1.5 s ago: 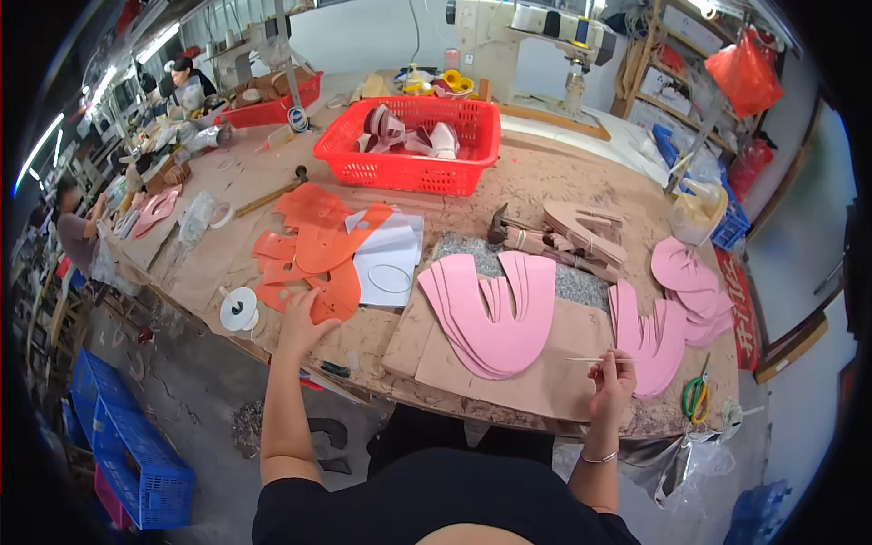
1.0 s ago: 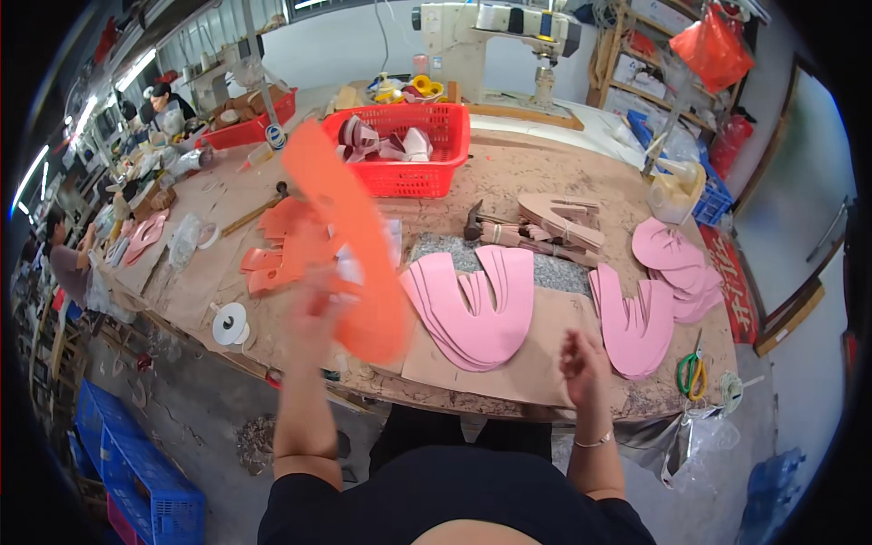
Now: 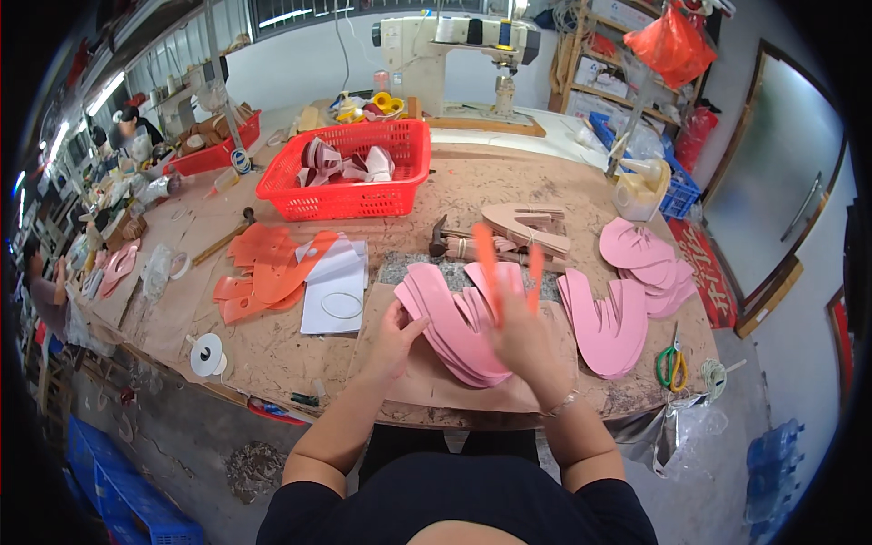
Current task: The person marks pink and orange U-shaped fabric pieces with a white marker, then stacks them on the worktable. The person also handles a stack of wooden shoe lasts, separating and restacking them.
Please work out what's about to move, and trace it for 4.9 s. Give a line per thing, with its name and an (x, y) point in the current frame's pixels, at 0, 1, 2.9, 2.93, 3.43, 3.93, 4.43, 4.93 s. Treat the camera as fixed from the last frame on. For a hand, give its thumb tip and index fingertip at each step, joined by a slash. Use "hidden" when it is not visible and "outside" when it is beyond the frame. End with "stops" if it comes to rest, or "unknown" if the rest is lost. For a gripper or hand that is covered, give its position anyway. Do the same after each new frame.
orange U-shaped template: (504, 283) (481, 334) (469, 354) (469, 356) (467, 355) (469, 357) (471, 356) (468, 350)
white marker pen: hidden hidden hidden hidden (542, 369) (557, 358) (552, 360) (456, 308)
pink U-shaped fabric piece: (463, 331) (509, 314) (465, 351) (465, 353) hidden hidden hidden hidden
left hand: (427, 317)/(418, 292) (443, 344)/(455, 303) (440, 334)/(445, 316) (435, 331)/(429, 309) (482, 412)/(465, 362) stops
right hand: (493, 319)/(500, 285) (521, 326)/(526, 299) (515, 329)/(537, 300) (519, 326)/(541, 298) (567, 326)/(590, 304) (544, 360)/(551, 339) (557, 347)/(534, 351) (441, 306)/(443, 308)

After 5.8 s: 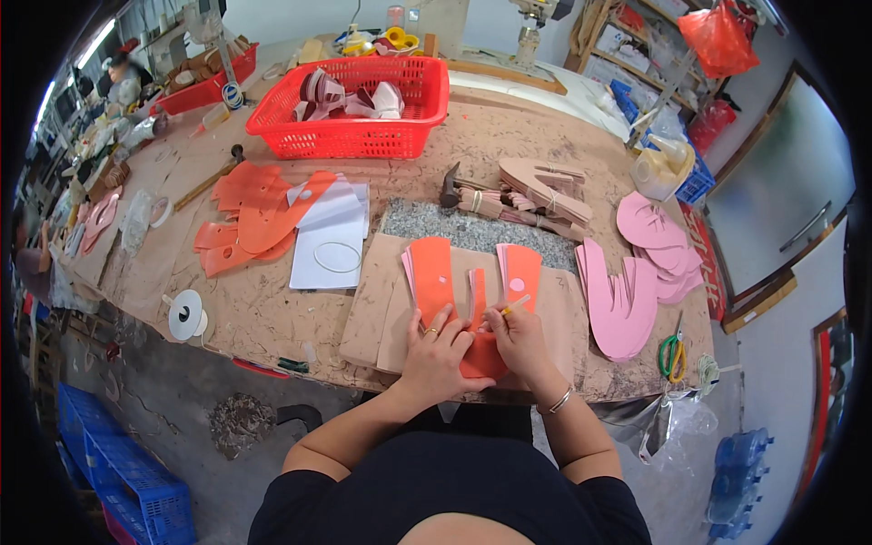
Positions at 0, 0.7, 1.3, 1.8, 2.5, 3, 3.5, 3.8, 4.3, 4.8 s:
orange U-shaped template: (473, 311) (473, 311) (473, 311) (382, 240) (478, 322) stops
white marker pen: (510, 309) (531, 267) (538, 290) (498, 372) (647, 217) (534, 333) (533, 328) (558, 307) (454, 265) (497, 303)
pink U-shaped fabric piece: hidden hidden hidden (475, 321) (633, 162) (592, 228) stops
left hand: (487, 381)/(470, 337) (488, 380)/(468, 337) (488, 375)/(468, 338) (325, 271)/(347, 260) (474, 373)/(484, 353) (467, 390)/(465, 341) (470, 383)/(466, 337) stops
right hand: (486, 313)/(490, 317) (519, 262)/(520, 272) (532, 282)/(526, 286) (475, 378)/(483, 360) (649, 186)/(650, 179) (509, 342)/(532, 308) (510, 335)/(531, 304) (527, 288)/(532, 269) (439, 264)/(446, 264) (483, 303)/(487, 310)

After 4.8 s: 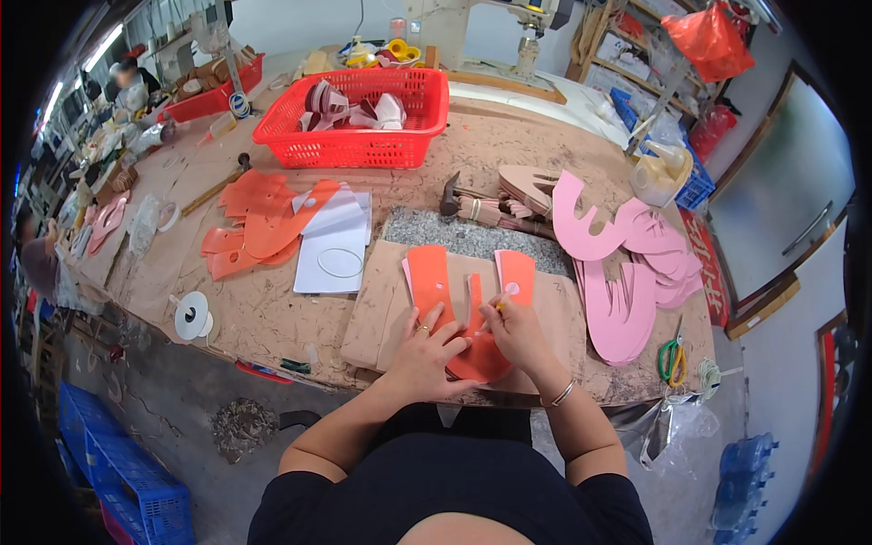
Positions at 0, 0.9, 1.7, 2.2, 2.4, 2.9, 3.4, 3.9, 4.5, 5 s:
orange U-shaped template: (473, 316) (473, 316) (430, 247) (355, 225) (358, 236) (476, 328) stops
white marker pen: (495, 308) (524, 272) (501, 369) (493, 358) (541, 360) (536, 334) (533, 313) (533, 317) (450, 267) (496, 301)
pink U-shaped fabric piece: hidden hidden (474, 328) (473, 324) (475, 321) (607, 171) (590, 230) stops
left hand: (473, 383)/(469, 341) (470, 383)/(466, 343) (360, 278)/(370, 270) (304, 299)/(308, 278) (339, 317)/(338, 292) (471, 390)/(475, 370) (475, 386)/(468, 343) stops
right hand: (481, 307)/(485, 315) (516, 269)/(519, 274) (477, 382)/(486, 364) (481, 372)/(483, 361) (536, 319)/(531, 310) (625, 206)/(627, 198) (507, 335)/(523, 306) (516, 325)/(529, 295) (442, 273)/(444, 274) (484, 307)/(487, 313)

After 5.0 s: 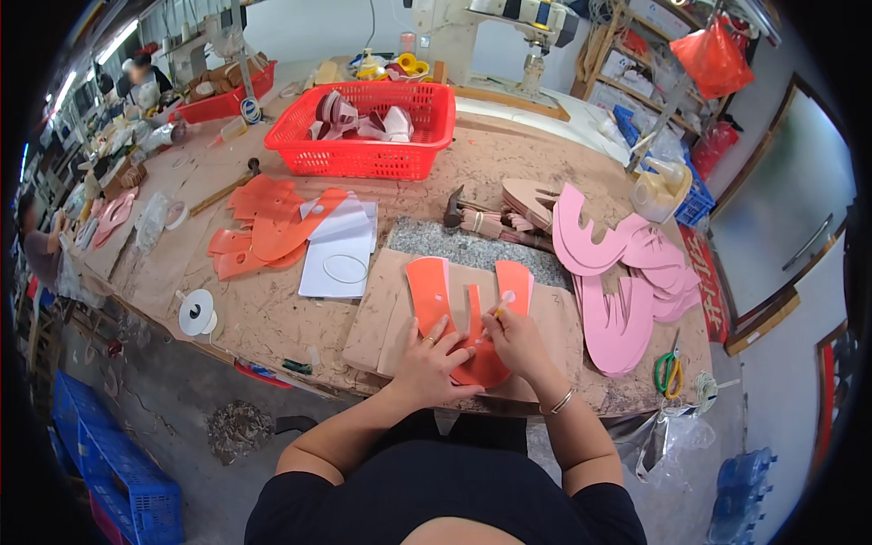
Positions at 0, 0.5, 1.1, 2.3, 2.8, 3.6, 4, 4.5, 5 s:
white marker pen: (496, 311) (517, 302) (516, 282) (686, 198) (604, 239) (516, 335) (519, 334) (471, 280) (446, 283)
pink U-shaped fabric piece: hidden hidden hidden (658, 174) (584, 236) (592, 245) stops
left hand: (478, 389)/(471, 349) (477, 389)/(469, 351) (473, 387)/(469, 354) (463, 392)/(470, 369) (468, 395)/(469, 365) (460, 389)/(461, 341) stops
right hand: (484, 316)/(487, 322) (506, 302)/(504, 309) (519, 277)/(519, 276) (677, 190)/(678, 180) (586, 248)/(590, 242) (488, 360)/(504, 331) (490, 359)/(506, 331) (468, 282)/(464, 271) (450, 282)/(453, 282)

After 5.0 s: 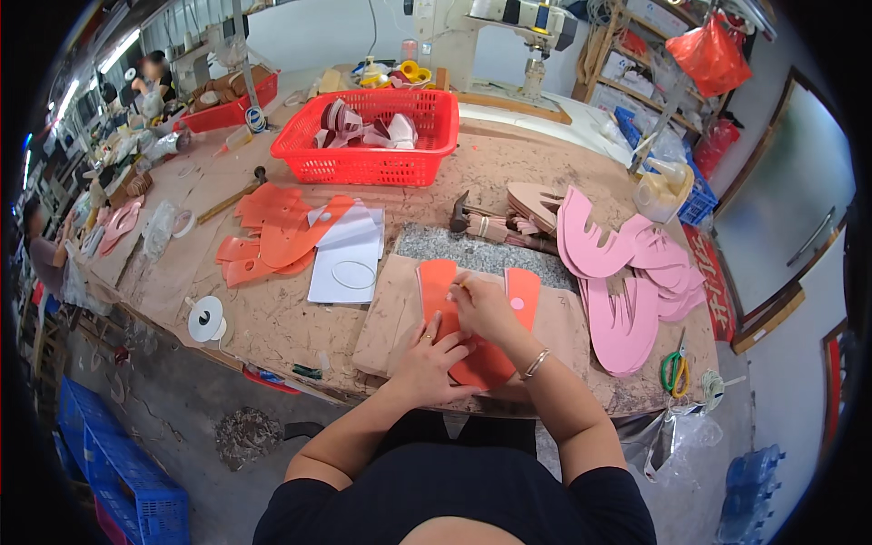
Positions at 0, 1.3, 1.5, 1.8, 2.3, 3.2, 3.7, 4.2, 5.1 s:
orange U-shaped template: (477, 341) (477, 341) (477, 341) (407, 261) (418, 285) (479, 335) stops
white marker pen: (454, 287) (528, 287) (545, 286) hidden hidden (530, 320) (530, 316) (499, 283) (507, 320)
pink U-shaped fabric piece: hidden hidden hidden (481, 340) (525, 281) (597, 245) stops
left hand: (475, 391)/(474, 344) (473, 390)/(470, 346) (468, 389)/(472, 352) (372, 316)/(381, 301) (383, 336)/(382, 306) (472, 395)/(473, 348) stops
right hand: (458, 286)/(460, 286) (525, 290)/(526, 292) (536, 287)/(535, 283) (515, 362)/(523, 352) (573, 292)/(567, 284) (509, 343)/(519, 324) (508, 342)/(516, 324) (482, 284)/(476, 285) (489, 322)/(489, 330)

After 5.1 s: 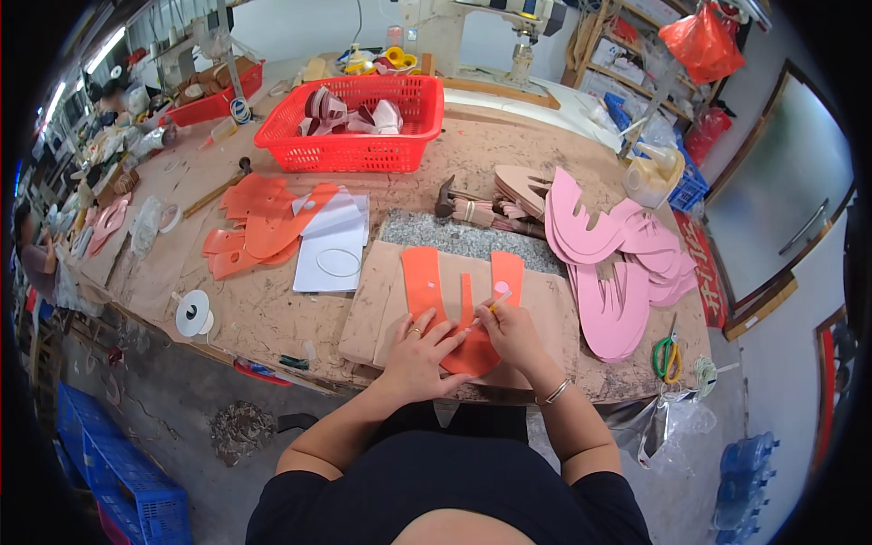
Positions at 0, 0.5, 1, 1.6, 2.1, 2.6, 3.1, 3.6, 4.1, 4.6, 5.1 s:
orange U-shaped template: (465, 316) (465, 316) (465, 316) (465, 316) (465, 316) (357, 240) (310, 230) (418, 247) (472, 301) (337, 237) (471, 304)
white marker pen: (495, 305) (490, 306) (492, 309) (521, 284) (511, 272) (495, 358) (565, 306) (622, 256) (603, 283) (580, 314) (550, 350)
pink U-shaped fabric piece: hidden hidden hidden hidden hidden (456, 324) (496, 236) (589, 201) (590, 231) stops
stack of pink U-shaped fabric pieces: (612, 316) (612, 316) (612, 316) (612, 316) (612, 316) (612, 316) (612, 316) (612, 316) (605, 308) (604, 291) (468, 292)
left hand: (467, 378)/(465, 333) (464, 377)/(462, 332) (461, 375)/(462, 333) (461, 375)/(463, 333) (461, 375)/(463, 332) (333, 289)/(337, 266) (298, 291)/(296, 269) (366, 310)/(372, 289) (429, 333)/(445, 311) (311, 302)/(325, 261) (450, 362)/(467, 335)
right hand: (476, 307)/(477, 316) (474, 313)/(475, 318) (478, 312)/(476, 315) (506, 282)/(503, 288) (505, 271)/(507, 278) (502, 369)/(494, 360) (561, 255)/(561, 254) (622, 234)/(634, 233) (617, 311)/(642, 309) (639, 311)/(653, 301) (525, 333)/(536, 317)

